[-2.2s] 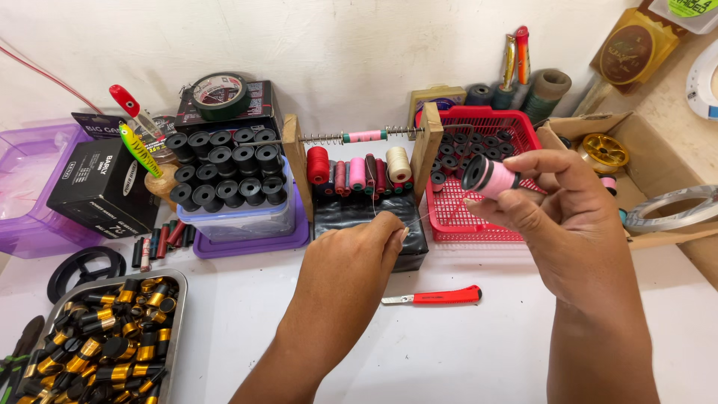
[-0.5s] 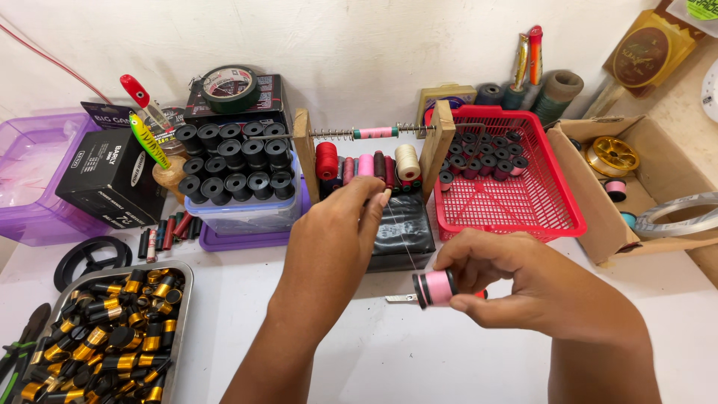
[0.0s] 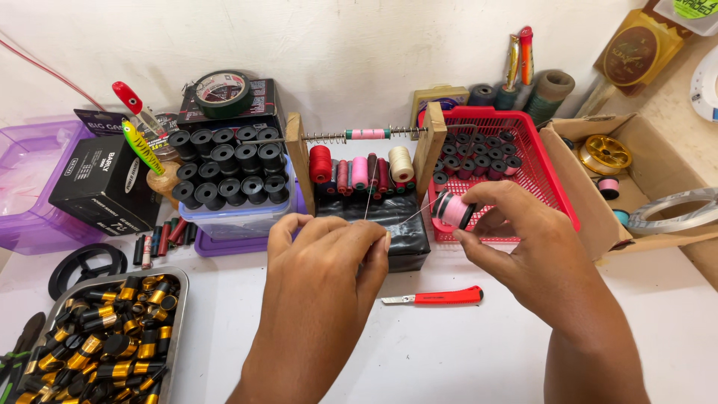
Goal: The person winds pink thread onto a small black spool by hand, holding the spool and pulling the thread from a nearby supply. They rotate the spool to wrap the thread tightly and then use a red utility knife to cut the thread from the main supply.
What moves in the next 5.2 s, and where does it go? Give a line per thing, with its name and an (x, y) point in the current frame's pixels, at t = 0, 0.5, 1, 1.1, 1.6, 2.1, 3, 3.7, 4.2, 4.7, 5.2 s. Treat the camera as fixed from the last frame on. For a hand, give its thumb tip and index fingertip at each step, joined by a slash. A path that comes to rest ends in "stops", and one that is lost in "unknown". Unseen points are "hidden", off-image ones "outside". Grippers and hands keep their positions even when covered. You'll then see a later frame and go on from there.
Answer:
small black spool with pink thread: (453, 211) (473, 194) (492, 185) (488, 193) (466, 250) (445, 252) (495, 188) (470, 255) (453, 289) (476, 223) (496, 199)
left hand: (382, 240)/(381, 252) (387, 247)/(377, 259) (405, 249)/(404, 244) (401, 244)/(401, 245) (396, 218)/(401, 213) (361, 210)/(364, 199) (390, 251)/(378, 263) (405, 237)/(407, 236) (375, 214)/(363, 193) (394, 268)/(384, 276) (400, 271)/(389, 277)
right hand: (460, 239)/(464, 206) (475, 223)/(487, 189) (498, 211)/(512, 183) (500, 214)/(506, 185) (494, 264)/(474, 236) (454, 276)/(453, 257) (497, 215)/(517, 185) (500, 271)/(480, 241) (467, 308)/(461, 289) (484, 253)/(487, 223) (497, 233)/(519, 198)

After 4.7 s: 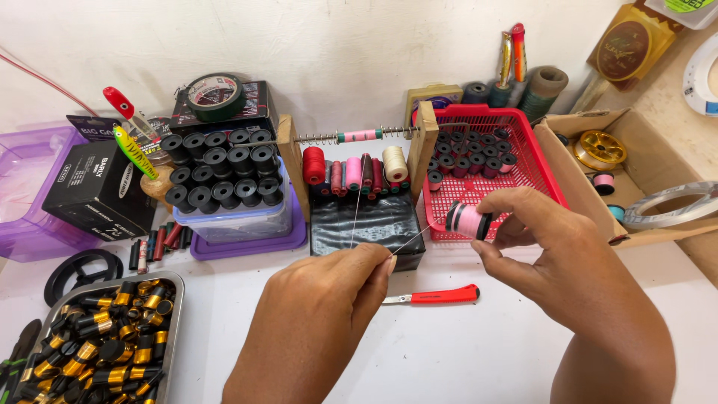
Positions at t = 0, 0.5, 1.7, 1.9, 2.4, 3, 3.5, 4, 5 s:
small black spool with pink thread: (469, 221) (488, 196) (492, 208) (486, 220) (440, 276) (466, 193) (487, 185) (469, 224) (439, 248)
left hand: (386, 267)/(376, 275) (393, 271)/(382, 276) (390, 234)/(380, 244) (387, 230)/(379, 237) (354, 193)/(353, 202) (374, 258)/(372, 268) (382, 248)/(374, 258) (387, 233)/(379, 244) (354, 215)/(356, 215)
right hand: (477, 251)/(480, 221) (489, 230)/(510, 195) (518, 216)/(503, 195) (511, 228)/(489, 211) (453, 295)/(438, 278) (474, 222)/(481, 191) (495, 211)/(509, 182) (493, 240)/(481, 212) (451, 273)/(446, 249)

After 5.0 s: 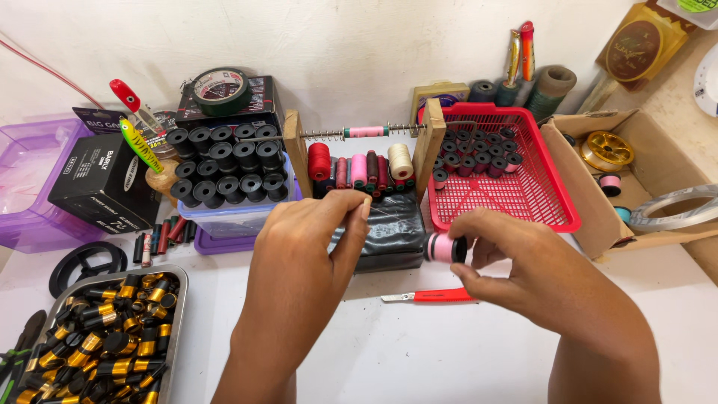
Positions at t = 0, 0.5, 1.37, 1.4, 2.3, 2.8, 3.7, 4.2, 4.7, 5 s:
small black spool with pink thread: (445, 248) (466, 203) (504, 198) (503, 199) (454, 266) (481, 200) (508, 182) (491, 213) (437, 283) (451, 220)
left hand: (362, 213)/(364, 213) (376, 250)/(376, 250) (398, 245)/(387, 258) (398, 243)/(387, 258) (356, 216)/(358, 211) (378, 261)/(375, 262) (396, 254)/(391, 263) (391, 233)/(386, 244) (354, 195)/(356, 198) (367, 234)/(369, 235)
right hand: (457, 273)/(452, 249) (475, 233)/(479, 201) (524, 223)/(526, 192) (525, 224)/(525, 195) (464, 292)/(460, 269) (492, 232)/(498, 199) (521, 209)/(529, 181) (521, 228)/(500, 202) (457, 297)/(437, 272) (465, 246)/(461, 215)

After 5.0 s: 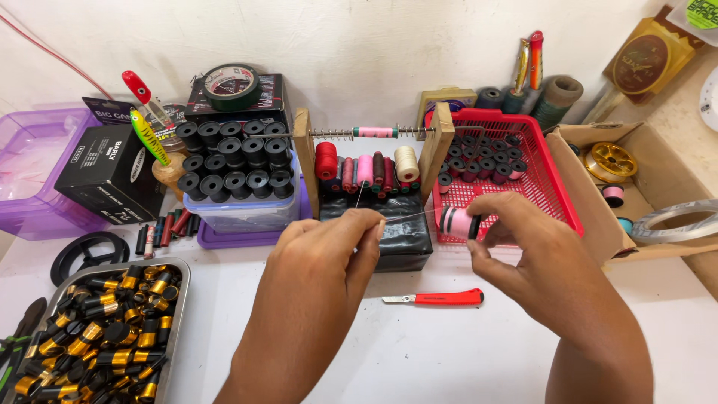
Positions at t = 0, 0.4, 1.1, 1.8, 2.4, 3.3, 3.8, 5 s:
small black spool with pink thread: (459, 223) (486, 201) (514, 190) (496, 212) (452, 290) (474, 212) (475, 209) (481, 219)
left hand: (377, 234)/(379, 235) (397, 247)/(396, 248) (412, 244)/(407, 252) (408, 232)/(404, 241) (396, 213)/(397, 217) (424, 249)/(421, 254) (445, 262)/(454, 208) (455, 275)/(463, 211)
right hand: (471, 250)/(469, 219) (496, 229)/(499, 200) (532, 215)/(533, 185) (525, 222)/(510, 201) (477, 302)/(457, 270) (483, 240)/(489, 208) (488, 236)/(493, 203) (475, 235)/(474, 204)

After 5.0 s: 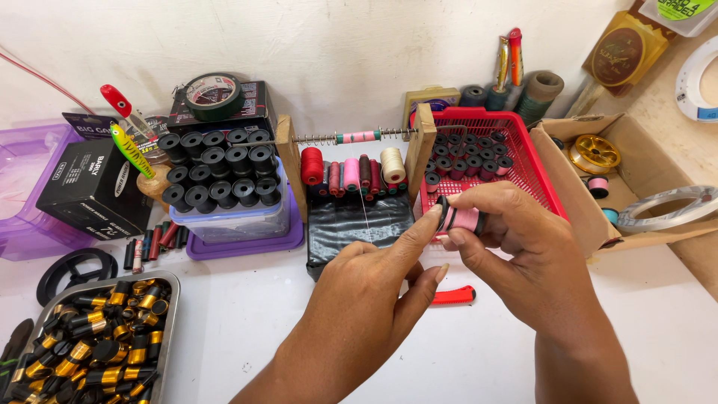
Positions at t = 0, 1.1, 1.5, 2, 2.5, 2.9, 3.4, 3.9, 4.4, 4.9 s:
small black spool with pink thread: (460, 218) (461, 215) (459, 214) (459, 216) (461, 217) (467, 211) (465, 206) (470, 209) (473, 205) (475, 204)
left hand: (437, 274)/(442, 210) (439, 272)/(442, 212) (439, 270)/(440, 213) (440, 271)/(440, 212) (442, 274)/(444, 213) (447, 274)/(449, 207) (445, 264)/(446, 192) (451, 273)/(450, 201) (452, 276)/(456, 204) (453, 276)/(457, 200)
right hand: (455, 234)/(453, 203) (459, 234)/(453, 204) (458, 230)/(448, 199) (449, 235)/(447, 197) (452, 236)/(447, 197) (464, 231)/(466, 186) (463, 222)/(460, 192) (466, 227)/(465, 193) (463, 228)/(465, 188) (477, 221)/(473, 182)

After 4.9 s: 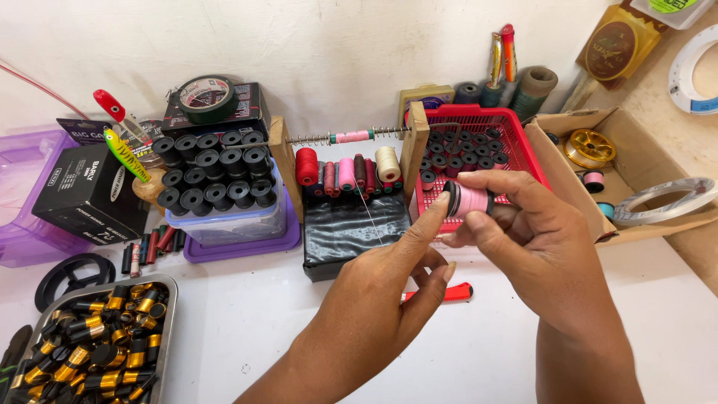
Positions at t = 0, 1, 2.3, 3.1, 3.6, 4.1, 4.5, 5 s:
small black spool with pink thread: (468, 201) (467, 200) (470, 204) (475, 201) (483, 189) (482, 193) (484, 188) (492, 191)
left hand: (447, 274)/(449, 198) (459, 286)/(451, 196) (460, 291)/(451, 199) (461, 293)/(455, 199) (465, 290)/(452, 199) (468, 292)/(459, 201) (464, 288)/(454, 198) (471, 290)/(463, 203)
right hand: (470, 218)/(466, 180) (476, 219)/(463, 182) (461, 228)/(465, 183) (465, 224)/(471, 180) (492, 199)/(490, 166) (471, 214)/(483, 177) (480, 203)/(483, 172) (481, 210)/(488, 174)

